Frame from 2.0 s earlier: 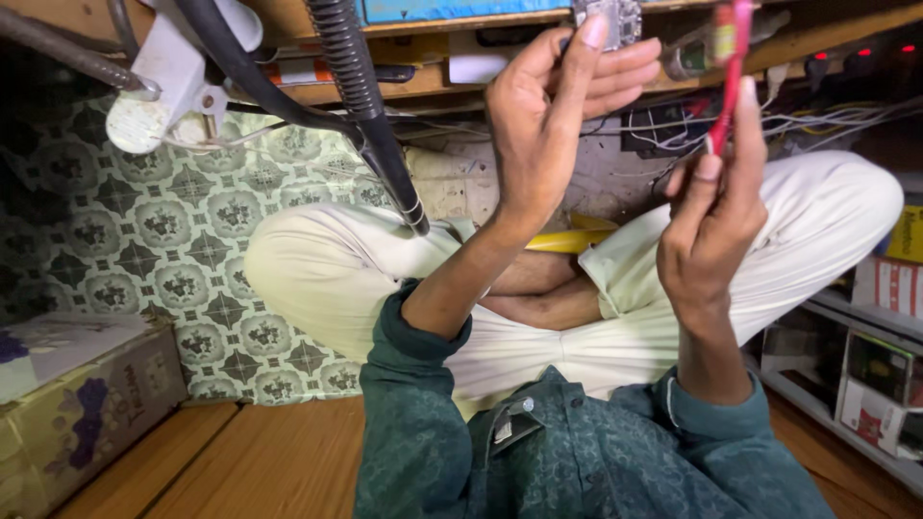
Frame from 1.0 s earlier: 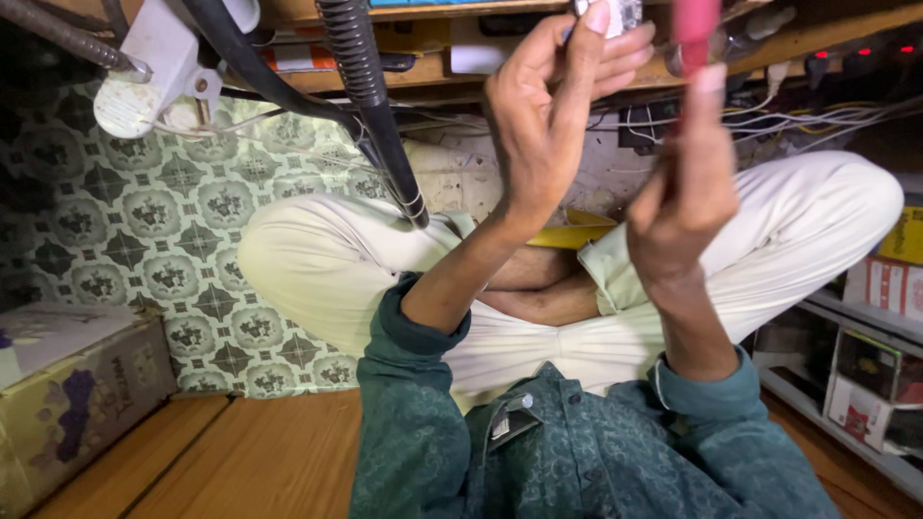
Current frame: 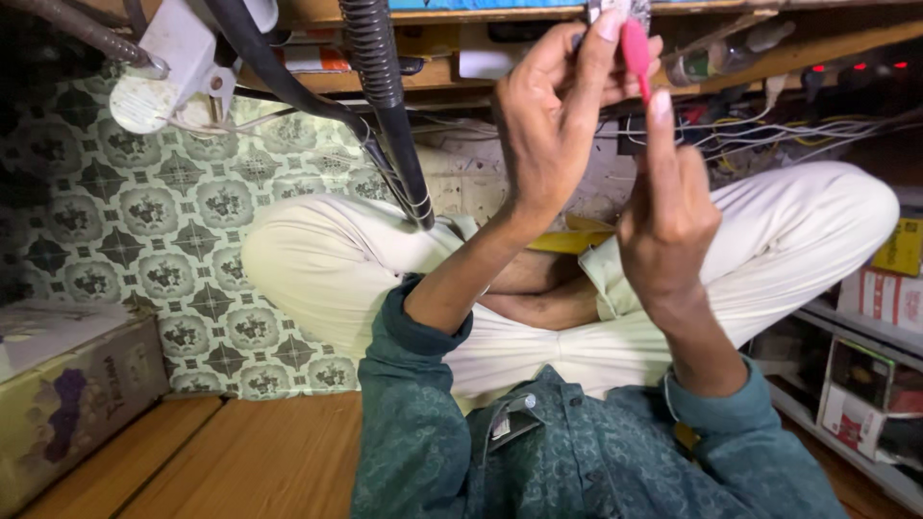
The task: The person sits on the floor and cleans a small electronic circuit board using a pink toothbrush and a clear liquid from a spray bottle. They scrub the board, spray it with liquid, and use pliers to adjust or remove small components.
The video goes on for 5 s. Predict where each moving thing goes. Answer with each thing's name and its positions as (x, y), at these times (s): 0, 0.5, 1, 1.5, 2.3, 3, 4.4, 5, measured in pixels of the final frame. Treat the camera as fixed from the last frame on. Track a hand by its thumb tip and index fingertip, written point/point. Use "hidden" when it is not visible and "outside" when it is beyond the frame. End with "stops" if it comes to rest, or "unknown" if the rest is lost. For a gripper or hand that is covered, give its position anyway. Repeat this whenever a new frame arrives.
pink toothbrush: (645, 87) (750, 103) (712, 97) (706, 56) (656, 62) (657, 65) (659, 12) (754, 45)
right hand: (667, 153)/(672, 94) (716, 168)/(762, 117) (690, 156)/(729, 111) (701, 113)/(719, 45) (666, 156)/(682, 79) (670, 166)/(676, 99) (668, 95)/(679, 13) (690, 97)/(706, 15)

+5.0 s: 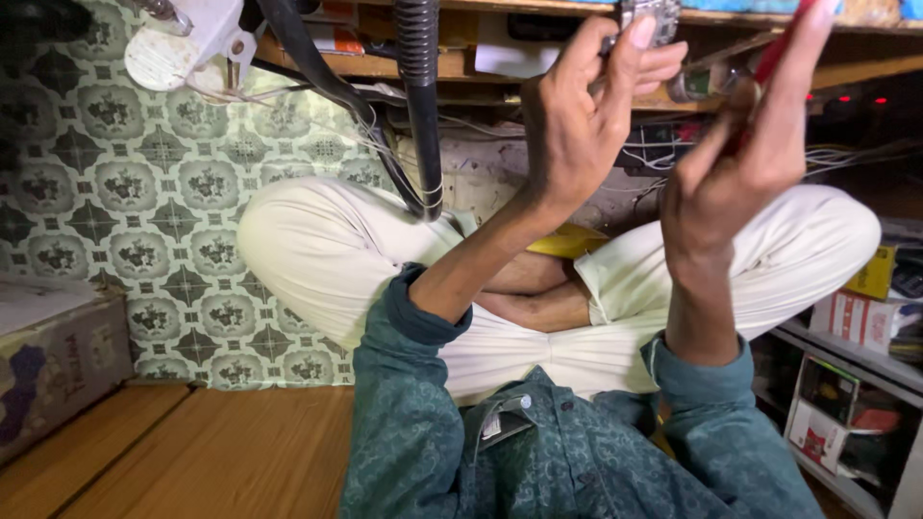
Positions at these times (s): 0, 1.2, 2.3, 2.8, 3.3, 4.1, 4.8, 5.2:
small circuit board: (652, 20) (659, 19) (657, 24) (667, 24) (672, 34) (708, 59) (697, 60) (701, 58)
pink toothbrush: (769, 61) (675, 16) (691, 62) (682, 22) (726, 37) hidden hidden hidden
left hand: (643, 38)/(649, 46) (647, 68)/(644, 76) (656, 58)/(666, 53) (660, 63)/(659, 61) (657, 63)/(665, 61) (658, 97)/(638, 81) (643, 41)/(653, 37) (640, 44)/(654, 33)
right hand: (701, 108)/(729, 27) (682, 108)/(702, 49) (690, 144)/(712, 95) (688, 106)/(721, 57) (724, 127)/(749, 58) (723, 54)/(731, 29) (722, 55)/(729, 47) (716, 68)/(738, 53)

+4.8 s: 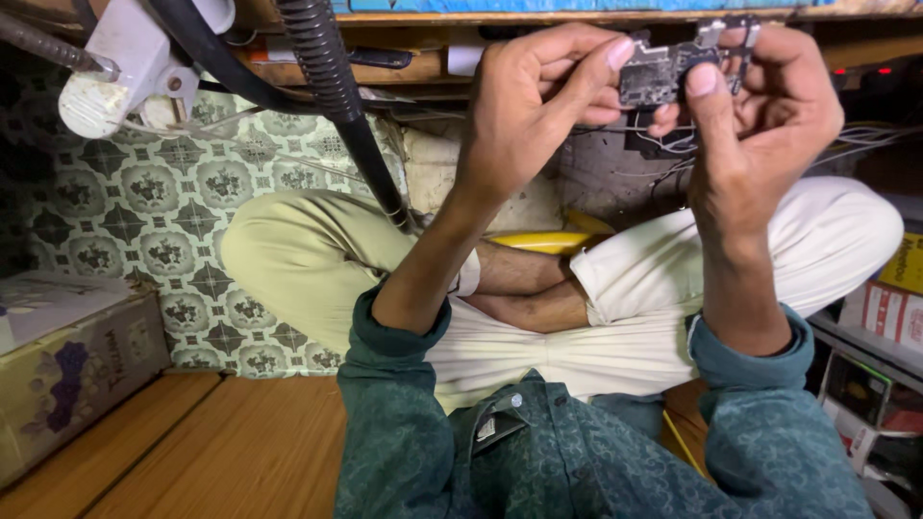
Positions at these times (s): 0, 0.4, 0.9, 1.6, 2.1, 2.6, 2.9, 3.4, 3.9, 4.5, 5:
small circuit board: (678, 69) (683, 65) (668, 77) (671, 71) (692, 71) outside outside (600, 1) stops
black and green cutting pliers: hidden hidden hidden hidden hidden hidden hidden hidden hidden (623, 101) (744, 52)
white and green packaging card: hidden hidden hidden hidden hidden hidden hidden outside (560, 68) (532, 76) (735, 8)
clear plastic blister pack: hidden hidden hidden hidden hidden hidden hidden hidden hidden (605, 79) outside
left hand: (615, 53)/(630, 45) (611, 57)/(631, 40) (615, 62)/(631, 44) (618, 63)/(632, 44) (620, 108)/(631, 77) outside outside (636, 27)/outside (479, 14)/(504, 5) (594, 118)/(584, 36) outside
right hand: (704, 64)/(715, 52) (700, 77)/(727, 58) (691, 76)/(699, 50) (699, 78)/(716, 64) outside outside outside outside (644, 106)/(654, 84) (669, 115)/(709, 95) outside

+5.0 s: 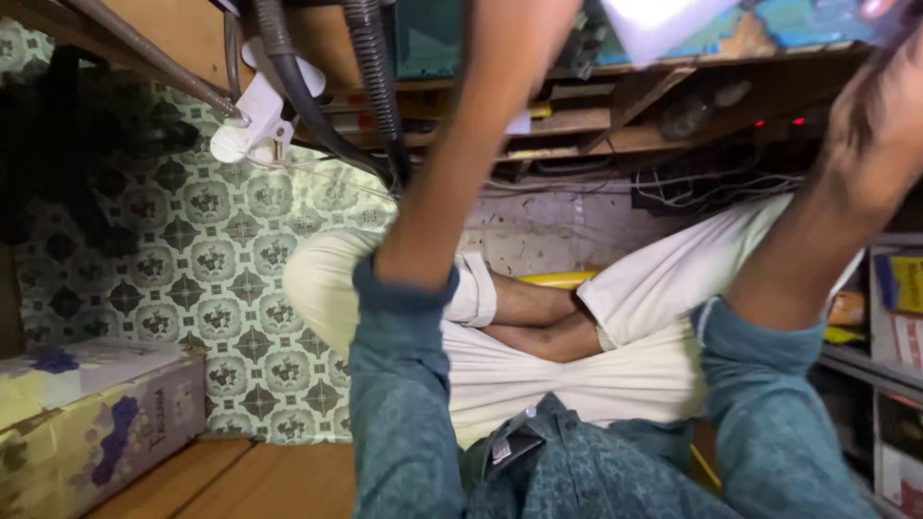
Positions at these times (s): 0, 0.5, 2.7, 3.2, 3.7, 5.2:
small circuit board: (584, 43) (584, 43) (584, 43) (584, 43) hidden (635, 42)
black and green cutting pliers: (680, 59) (763, 24) (661, 22) outside outside (771, 87)
clear plastic blister pack: (873, 22) (751, 46) (656, 44) hidden hidden hidden
right hand: outside outside (646, 50)/outside outside outside (731, 124)/(753, 47)

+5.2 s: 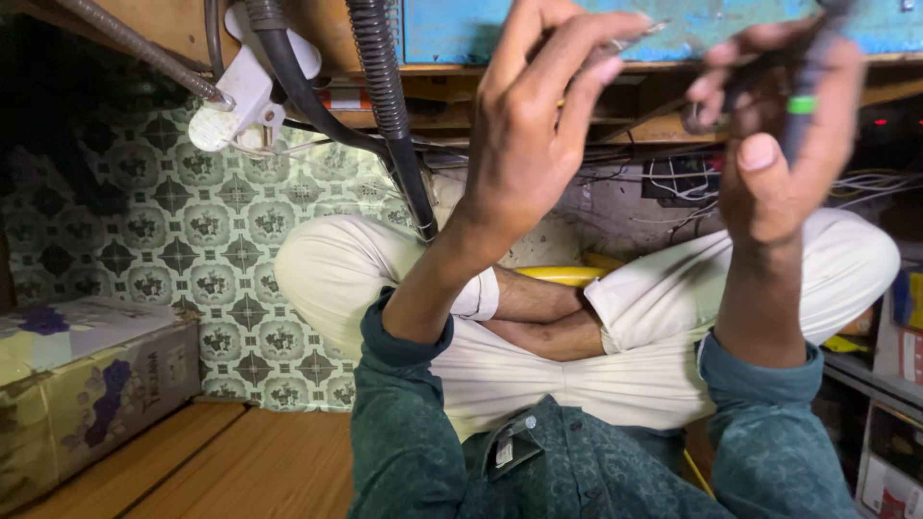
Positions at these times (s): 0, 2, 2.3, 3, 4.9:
small circuit board: (635, 36) hidden (631, 61) (639, 49) hidden
black and green cutting pliers: (798, 94) (717, 120) (710, 120) (694, 120) (700, 119)
right hand: (745, 138)/(782, 40) (694, 152)/(742, 87) (690, 151)/(737, 90) (693, 156)/(737, 97) (708, 158)/(732, 94)

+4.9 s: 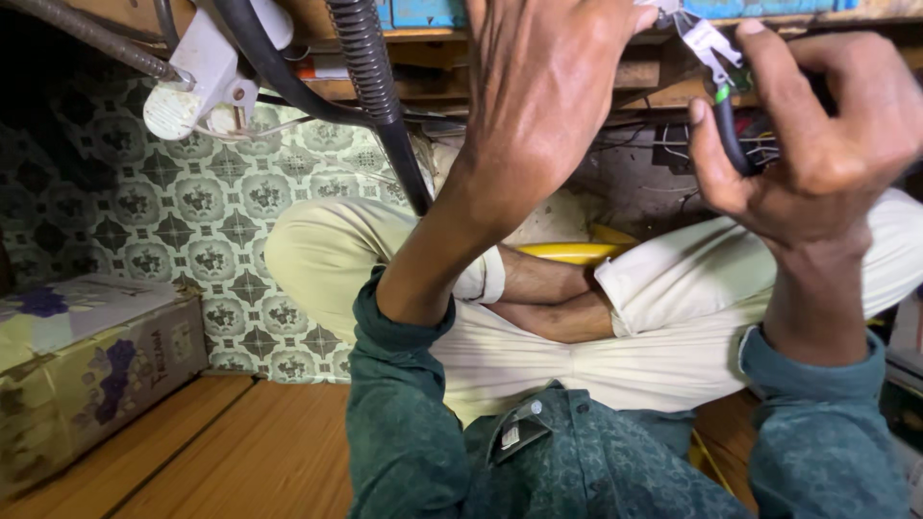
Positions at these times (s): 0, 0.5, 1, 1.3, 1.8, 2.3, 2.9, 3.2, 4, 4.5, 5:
small circuit board: hidden hidden outside (692, 29) (648, 38) (622, 1) (613, 0) (608, 2) (616, 18) (624, 21) (652, 22)
black and green cutting pliers: (724, 79) (709, 83) (709, 78) (817, 89) (759, 84) (725, 105) (709, 102) (709, 99) (739, 92) (728, 99) (724, 96)
right hand: (733, 124)/(763, 48) (708, 118)/(746, 47) (706, 115)/(741, 53) (763, 127)/(830, 43) (737, 109)/(801, 62) (713, 130)/(771, 72) (695, 133)/(754, 68) (706, 136)/(757, 78) (735, 128)/(791, 74) (716, 129)/(782, 65) (723, 125)/(775, 61)

